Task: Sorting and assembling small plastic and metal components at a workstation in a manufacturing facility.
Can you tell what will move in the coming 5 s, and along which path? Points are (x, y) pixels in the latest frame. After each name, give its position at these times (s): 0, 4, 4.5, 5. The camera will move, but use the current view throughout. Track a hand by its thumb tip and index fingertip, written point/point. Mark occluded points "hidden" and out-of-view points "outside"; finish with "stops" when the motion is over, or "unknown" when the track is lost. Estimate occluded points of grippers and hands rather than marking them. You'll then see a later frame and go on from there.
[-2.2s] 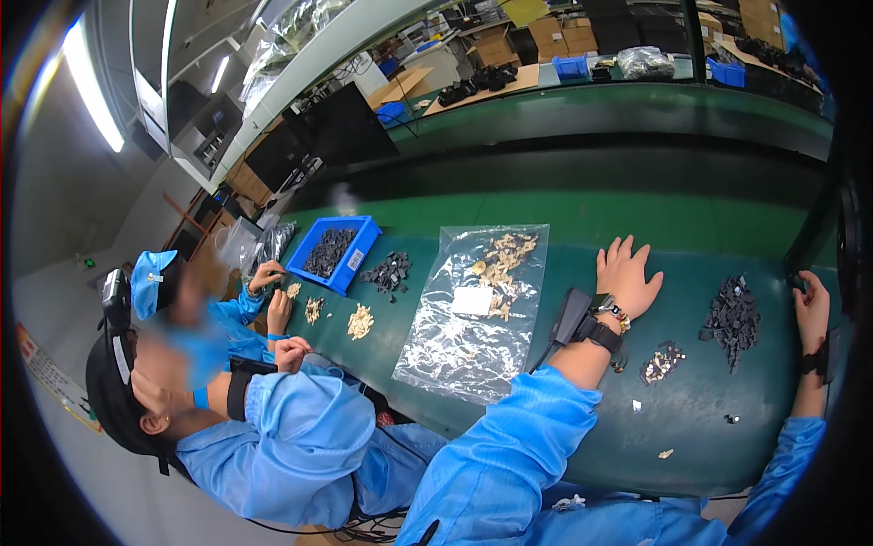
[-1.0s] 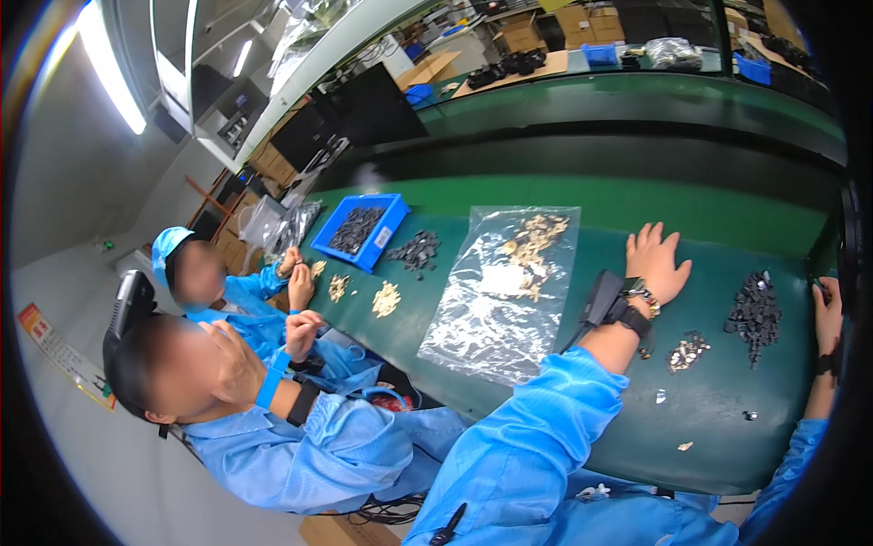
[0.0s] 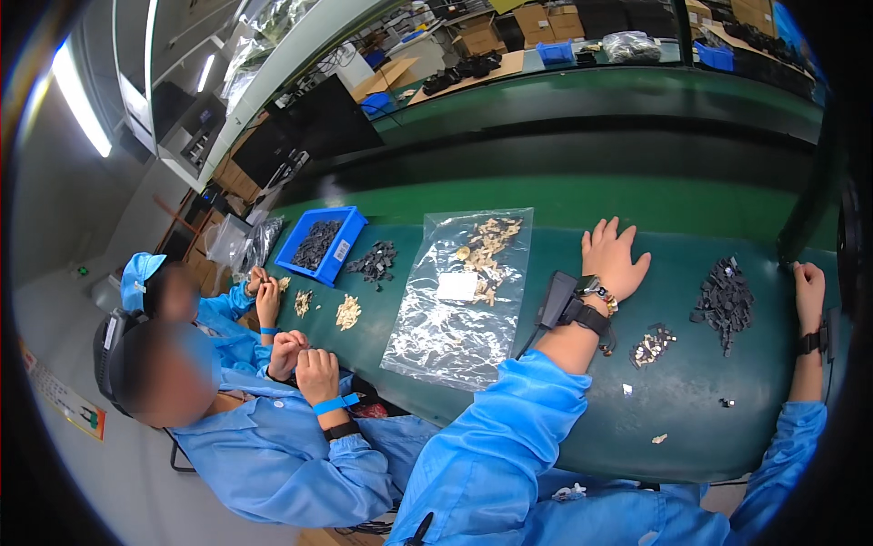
right hand: (798, 264)/(803, 282) (792, 263)/(794, 259) (797, 259)/(799, 257) (792, 252)/(799, 267)

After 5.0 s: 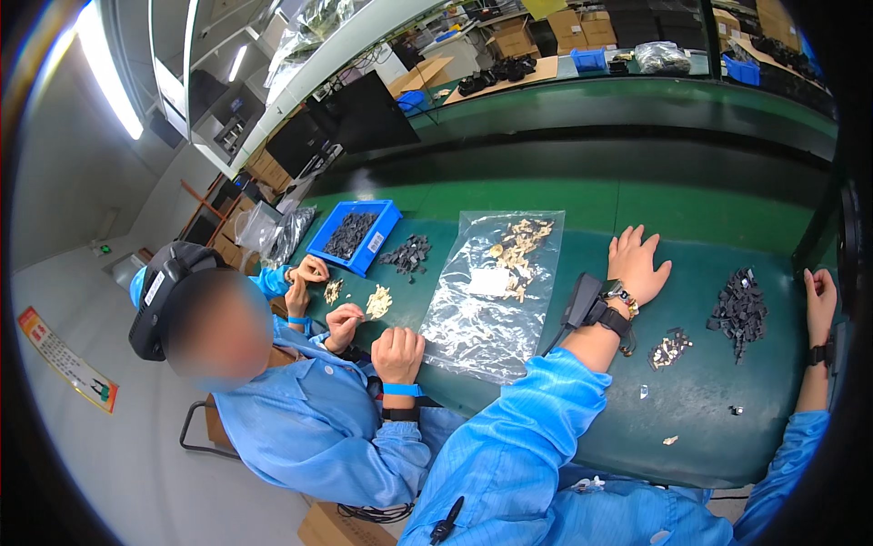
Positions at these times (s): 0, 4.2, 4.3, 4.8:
left hand: (665, 265)/(653, 235) (631, 267)/(629, 237) (632, 268)/(629, 238) (648, 266)/(641, 238)
right hand: (810, 273)/(815, 289) (787, 297)/(788, 286) stops

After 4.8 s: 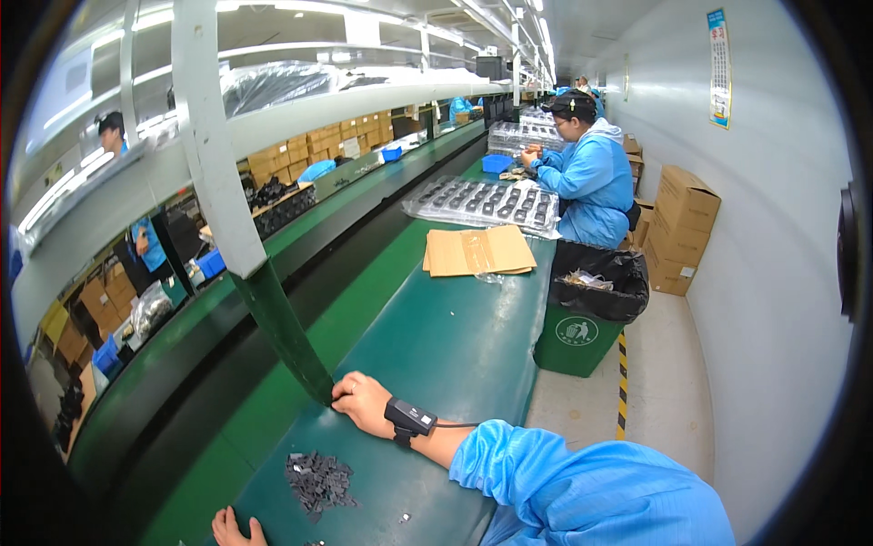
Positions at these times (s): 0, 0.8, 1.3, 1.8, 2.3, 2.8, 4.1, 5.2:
left hand: (253, 521)/(229, 509) (266, 510)/(239, 498) (265, 516)/(239, 505) (264, 511)/(238, 500) (264, 512)/(238, 502) (264, 513)/(238, 504) outside unknown
right hand: (343, 407)/(337, 405) (356, 391)/(351, 394) (363, 378)/(361, 372) (354, 377)/(357, 378) (361, 403)/(342, 378) (360, 406)/(341, 380) (357, 403)/(342, 384) (349, 386)/(339, 379)

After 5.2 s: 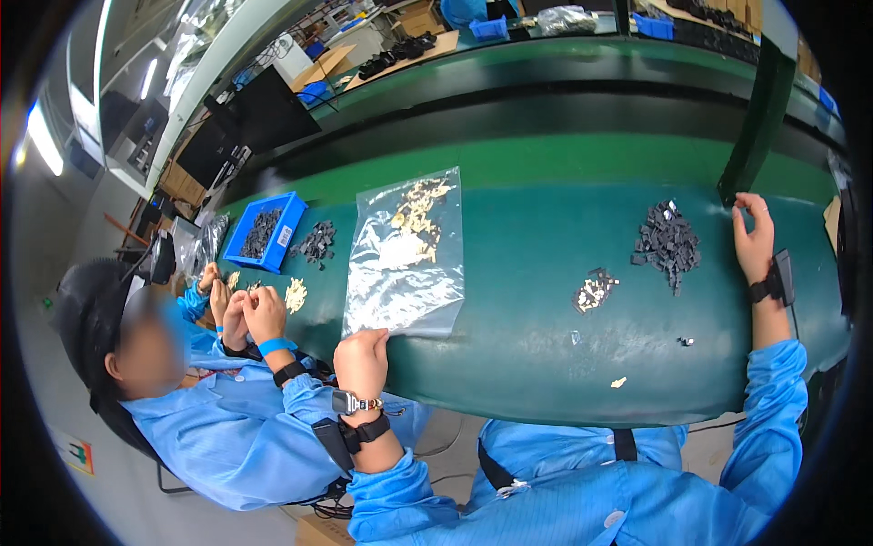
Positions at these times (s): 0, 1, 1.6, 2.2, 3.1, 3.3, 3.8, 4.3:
clear plastic bag of adhesive pads: (406, 254) (418, 281) (429, 271) (419, 261) (415, 241) (413, 244) (414, 250) (415, 264)
handful of black and yellow adhesive pads: hidden hidden hidden hidden (454, 305) (456, 302) (474, 256) (513, 145)
left hand: (382, 339)/(384, 335) (441, 314)/(443, 311) (474, 322)/(476, 307) (469, 292)/(466, 282) (418, 249)/(415, 246) (413, 249)/(413, 245) (410, 256)/(409, 253) (426, 320)/(418, 317)
right hand: (739, 210)/(739, 197) (496, 327)/(490, 313) (442, 311)/(437, 258) (417, 293)/(412, 261) (420, 261)/(419, 278) (426, 263)/(433, 283) (463, 245)/(470, 260) (511, 135)/(508, 147)

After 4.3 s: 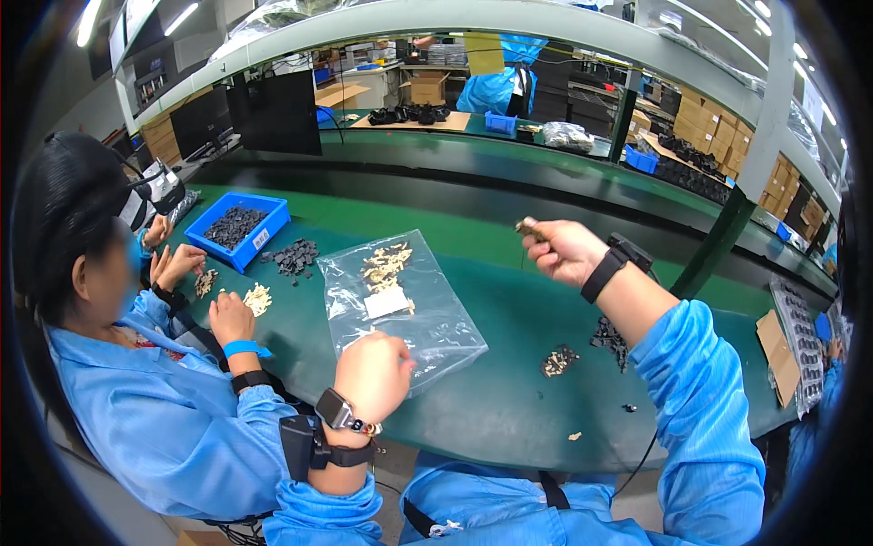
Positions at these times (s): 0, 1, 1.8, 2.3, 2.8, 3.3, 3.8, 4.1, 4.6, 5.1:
clear plastic bag of adhesive pads: (396, 308) (394, 313) (394, 313) (394, 313) (394, 313) (394, 313) (394, 313) (394, 313) (392, 310) (371, 323)
handful of black and yellow adhesive pads: (527, 228) (555, 138) (522, 137) (529, 134) (534, 131) (515, 123) hidden hidden hidden hidden
left hand: (414, 359)/(405, 355) (548, 349)/(548, 344) (549, 341)/(550, 337) (550, 347)/(551, 342) (551, 347)/(555, 341) (548, 346)/(551, 341) (546, 346)/(547, 340) (539, 344)/(540, 340) (497, 357)/(490, 329) (404, 419)/(409, 395)
right hand: (528, 220)/(523, 228) (553, 139)/(551, 139) (522, 131)/(520, 134) (511, 118)/(518, 123) (533, 115)/(530, 124) (524, 95)/(520, 98) (542, 77)/(535, 78) (598, 144)/(587, 149) (690, 319)/(690, 314) (687, 315)/(688, 307)

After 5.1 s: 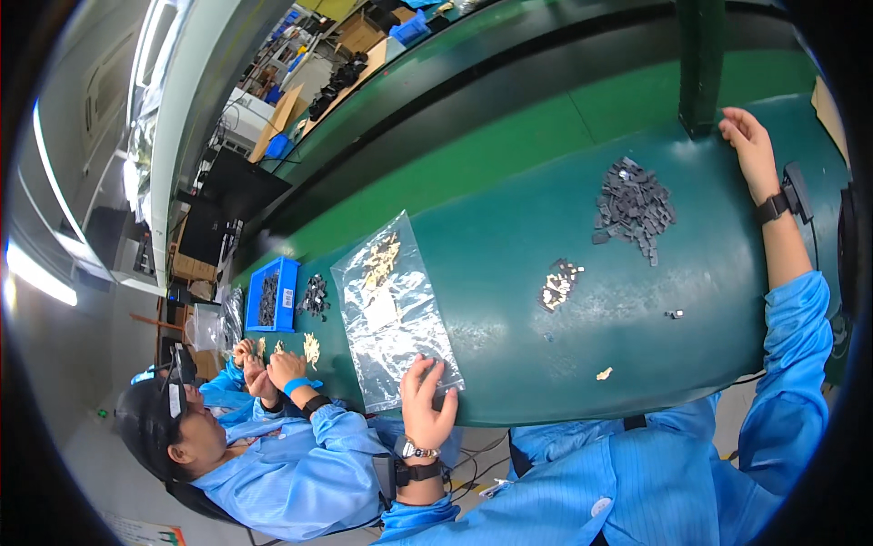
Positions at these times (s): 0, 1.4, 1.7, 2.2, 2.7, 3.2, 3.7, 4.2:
left hand: (449, 390)/(441, 368) (529, 349)/(530, 339) (530, 346)/(531, 339) (532, 348)/(531, 340) (530, 344)/(531, 339) (529, 352)/(533, 348) (527, 346)/(535, 341) (527, 342)/(532, 345)
right hand: (725, 124)/(721, 111) (720, 131)/(715, 124) (721, 129)/(717, 124) (720, 129)/(716, 124) (719, 127)/(715, 121) (719, 129)/(715, 122) (718, 127)/(715, 124) (703, 177)/(703, 164)

